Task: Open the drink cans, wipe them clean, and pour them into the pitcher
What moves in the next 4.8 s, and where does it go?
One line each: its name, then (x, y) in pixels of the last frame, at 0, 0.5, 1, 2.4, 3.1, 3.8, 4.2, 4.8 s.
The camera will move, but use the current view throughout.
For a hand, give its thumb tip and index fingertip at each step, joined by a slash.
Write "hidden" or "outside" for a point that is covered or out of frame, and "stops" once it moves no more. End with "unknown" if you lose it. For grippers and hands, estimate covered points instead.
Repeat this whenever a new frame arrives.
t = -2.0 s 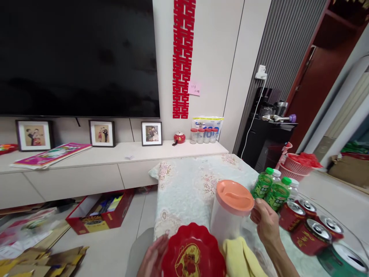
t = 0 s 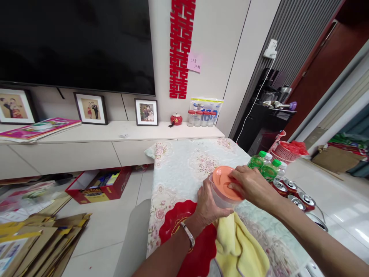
translucent plastic pitcher: (224, 199) (224, 198) (223, 198) (231, 188) (226, 191) stops
orange pitcher lid: (228, 183) (229, 184) (228, 184) (257, 156) (250, 240) (187, 233) stops
yellow cloth: (239, 248) (239, 248) (239, 248) (239, 248) (239, 248) (239, 248) (237, 252) (241, 264)
left hand: (231, 211)/(215, 179) (231, 212)/(215, 180) (232, 213)/(215, 181) (233, 212)/(214, 176) (190, 209)/(189, 187) (167, 221)/(168, 208) (187, 233)/(195, 225) (199, 210)/(201, 193)
right hand: (229, 182)/(232, 184) (228, 182)/(233, 185) (228, 182)/(230, 182) (256, 158)/(254, 155) (224, 232)/(220, 230) (211, 239)/(207, 229) (241, 262)/(235, 244) (254, 203)/(254, 193)

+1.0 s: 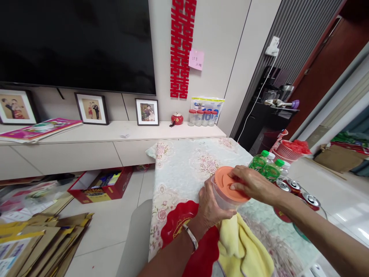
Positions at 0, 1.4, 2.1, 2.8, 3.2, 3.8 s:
translucent plastic pitcher: (226, 199) (234, 189) (229, 192) stops
orange pitcher lid: (231, 184) (261, 157) (254, 242) (189, 234) stops
yellow cloth: (243, 248) (243, 248) (243, 248) (243, 248) (238, 258) (246, 266)
left hand: (235, 214)/(218, 181) (236, 213)/(217, 176) (192, 210)/(192, 188) (170, 222)/(171, 209) (190, 234)/(198, 227) (202, 211)/(204, 194)
right hand: (231, 183)/(233, 183) (261, 158)/(259, 155) (229, 235)/(224, 232) (215, 240)/(210, 230) (245, 264)/(238, 246) (258, 204)/(258, 194)

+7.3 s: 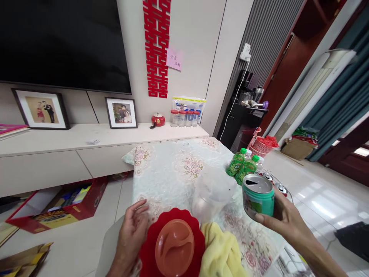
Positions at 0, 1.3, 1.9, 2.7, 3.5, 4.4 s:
teal drink can: (258, 197) (237, 180) (229, 179) (218, 178) (213, 181) (213, 183)
right hand: (254, 210)/(252, 177) (251, 191)/(227, 170) unknown

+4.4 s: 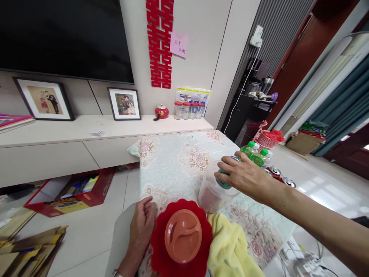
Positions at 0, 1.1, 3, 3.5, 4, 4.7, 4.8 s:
teal drink can: (225, 176) (225, 173) (154, 196) stops
red drink can: (271, 195) (271, 195) (271, 195) (280, 192) (275, 195) (277, 190) (275, 183)
left hand: (155, 202)/(151, 199) (156, 203)/(151, 199) (160, 199)/(146, 186) (163, 200)/(147, 189) (162, 201)/(147, 191) (161, 199)/(150, 191) (161, 200)/(151, 191)
right hand: (231, 175)/(220, 173) (240, 173)/(216, 169) (283, 213)/(291, 210) (263, 192)/(272, 193) (258, 195)/(268, 200) (256, 193)/(270, 184) (256, 188)/(271, 175)

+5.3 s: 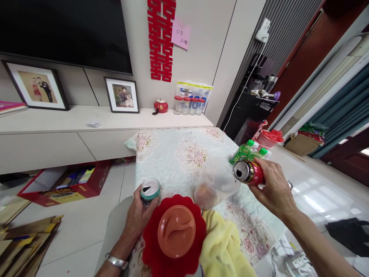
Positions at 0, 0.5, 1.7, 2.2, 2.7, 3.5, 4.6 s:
red drink can: (249, 172) (245, 170) (241, 167) (238, 167) (235, 167) (232, 166) (223, 174)
right hand: (251, 177)/(254, 157) (248, 172)/(247, 155) (253, 168)/(240, 155) (254, 166)/(237, 155) (249, 162)/(234, 156) (245, 159)/(229, 157) (233, 165)/(219, 163)

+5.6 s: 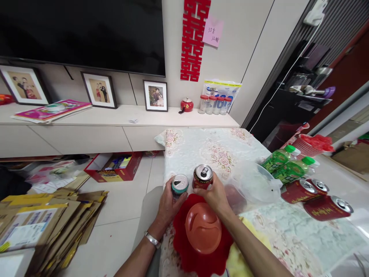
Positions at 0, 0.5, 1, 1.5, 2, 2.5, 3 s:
red drink can: (329, 208) (329, 208) (329, 208) (329, 208) (329, 207) (324, 209) (329, 230)
left hand: (185, 192)/(175, 177) (185, 192)/(175, 177) (185, 192)/(175, 177) (182, 190)/(172, 176) (177, 186)/(172, 179) stops
right hand: (196, 190)/(201, 174) (193, 192)/(195, 174) (199, 197)/(203, 175) (303, 221)/(302, 221) (316, 210)/(332, 206) (312, 204)/(319, 207) (312, 229)/(324, 227)

